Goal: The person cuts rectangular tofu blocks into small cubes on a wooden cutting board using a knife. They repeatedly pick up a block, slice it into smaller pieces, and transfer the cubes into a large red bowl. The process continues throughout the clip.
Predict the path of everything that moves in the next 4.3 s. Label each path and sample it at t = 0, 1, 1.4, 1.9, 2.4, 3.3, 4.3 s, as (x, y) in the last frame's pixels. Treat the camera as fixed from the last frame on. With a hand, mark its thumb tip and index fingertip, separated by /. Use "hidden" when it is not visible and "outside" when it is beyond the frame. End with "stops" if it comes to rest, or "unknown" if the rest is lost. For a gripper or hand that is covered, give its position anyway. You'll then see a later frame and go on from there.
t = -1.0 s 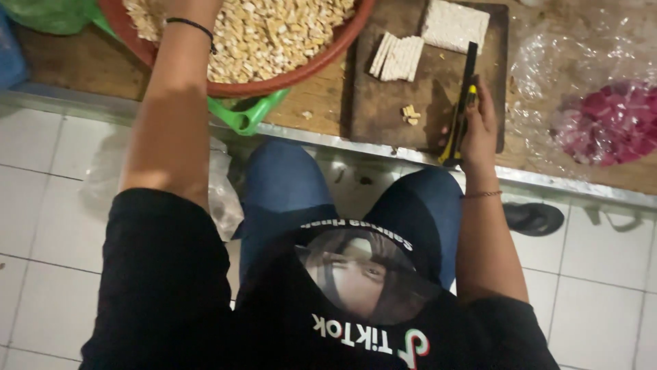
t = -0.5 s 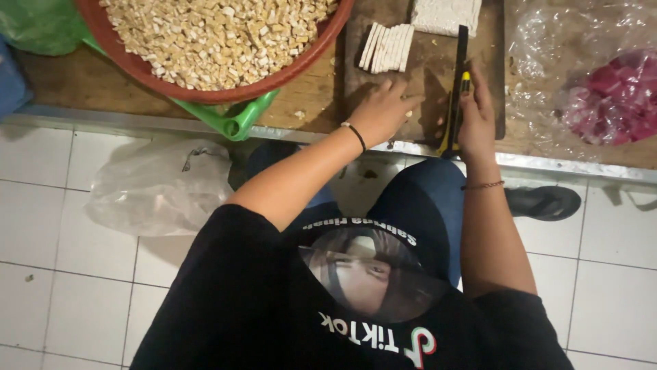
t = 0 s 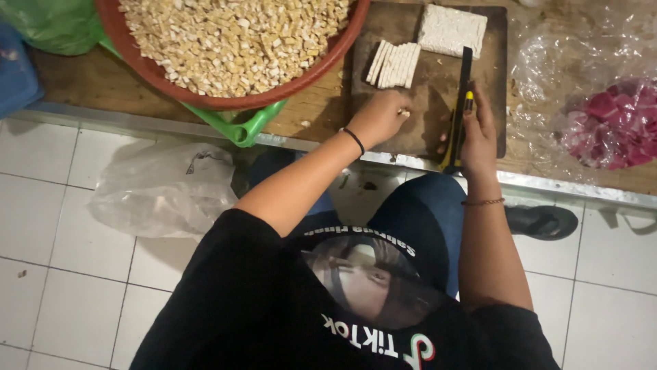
yellow and black utility knife: (460, 111) (464, 107) (464, 108) (464, 109) (464, 107) (403, 158) (413, 161)
thin tofu strip: (376, 62) (376, 62) (383, 58) (379, 56) (376, 89) (385, 132) (386, 133)
left hand: (407, 115)/(412, 107) (381, 82)/(378, 64) (377, 71)/(378, 56) (374, 68)/(376, 55) (365, 101)/(365, 93) (388, 135)/(389, 130) (392, 137)/(392, 128)
right hand: (467, 116)/(476, 85) (471, 112)/(480, 80) (472, 112)/(481, 83) (471, 110)/(479, 80) (471, 110)/(479, 80) (408, 185)/(409, 156) (419, 191)/(419, 164)

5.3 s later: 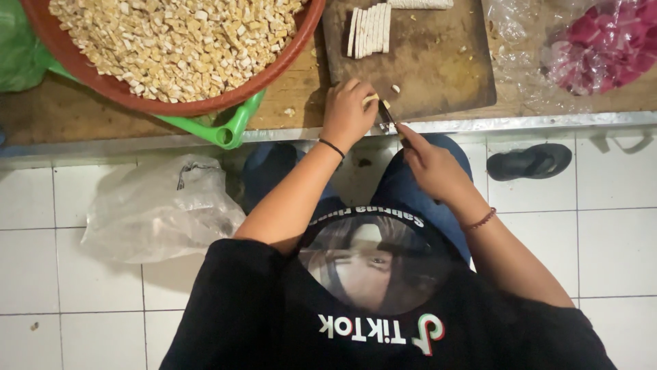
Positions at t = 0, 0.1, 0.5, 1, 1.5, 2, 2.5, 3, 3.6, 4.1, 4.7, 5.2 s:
yellow and black utility knife: (396, 125) (398, 122) (386, 109) (390, 121) (392, 112) (381, 110) (393, 115) (378, 111) (380, 116) (386, 122) stops
left hand: (374, 99)/(373, 95) (375, 102)/(372, 91) (371, 98)/(368, 93) (370, 97)/(368, 96) (371, 97)/(369, 93) (368, 97)/(366, 95) (374, 109)/(364, 83) (365, 101)/(363, 97) stops
right hand: (406, 150)/(400, 122) (411, 150)/(405, 123) (395, 133)/(388, 102) (401, 146)/(394, 117) (404, 137)/(397, 107) (396, 136)/(386, 108) (405, 141)/(398, 113) (392, 134)/(381, 106) (393, 138)/(385, 114) (400, 148)/(391, 119) (396, 149)/(389, 117) (401, 152)/(393, 121)

